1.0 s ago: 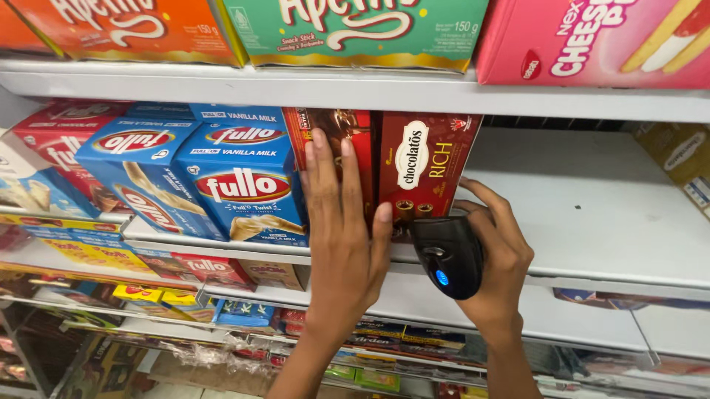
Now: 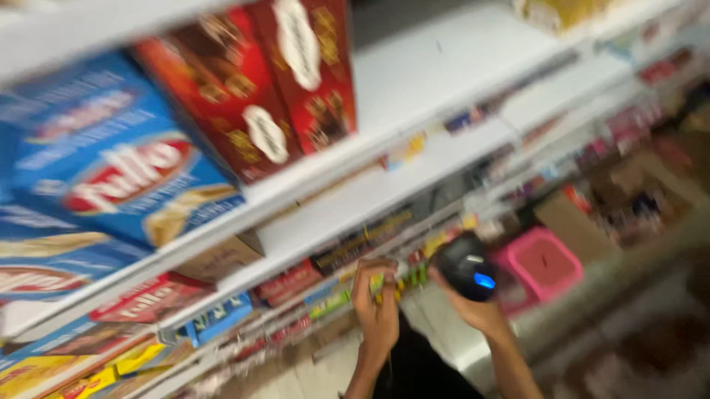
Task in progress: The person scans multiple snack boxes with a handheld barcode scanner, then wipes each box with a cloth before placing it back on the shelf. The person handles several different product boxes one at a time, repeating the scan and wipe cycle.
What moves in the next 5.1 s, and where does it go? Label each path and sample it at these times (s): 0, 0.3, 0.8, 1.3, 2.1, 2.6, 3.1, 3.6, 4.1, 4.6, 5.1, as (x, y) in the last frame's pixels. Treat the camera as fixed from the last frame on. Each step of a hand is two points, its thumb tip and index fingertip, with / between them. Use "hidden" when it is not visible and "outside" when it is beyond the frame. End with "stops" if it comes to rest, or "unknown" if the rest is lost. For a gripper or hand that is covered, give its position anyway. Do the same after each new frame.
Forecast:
black handheld barcode scanner: (466, 266) (472, 347) (523, 351) (606, 355) (633, 236) (578, 88) (568, 83) (583, 79) hidden hidden hidden
grey-blue checked cloth: hidden (455, 204) (455, 204) (467, 197) (567, 221) (643, 153) (613, 164) (676, 192) outside outside outside
left hand: (391, 271)/(393, 270) (420, 339)/(423, 335) (462, 312)/(466, 307) (469, 204)/(464, 197) (554, 253)/(545, 208) (639, 160)/(636, 142) (616, 173)/(611, 153) (662, 194)/(663, 185) outside outside (624, 194)/(632, 191)
right hand: (436, 274)/(440, 261) (447, 351)/(451, 359) (498, 356)/(501, 352) (590, 369)/(608, 353) (633, 253)/(640, 220) (586, 96)/(586, 74) (564, 88)/(571, 62) (688, 181)/(671, 186) outside outside/(709, 186) outside

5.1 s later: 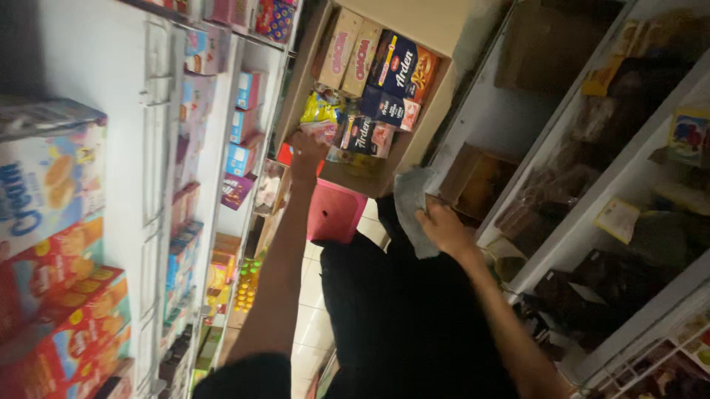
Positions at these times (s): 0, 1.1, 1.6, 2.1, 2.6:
grey-blue checked cloth: (414, 208) outside outside outside outside
red-orange biscuit box: (297, 157) (345, 320) outside outside outside
left hand: (318, 141)/(326, 124) (309, 361)/(334, 328) outside outside outside
right hand: (412, 206)/(417, 195) outside outside outside outside

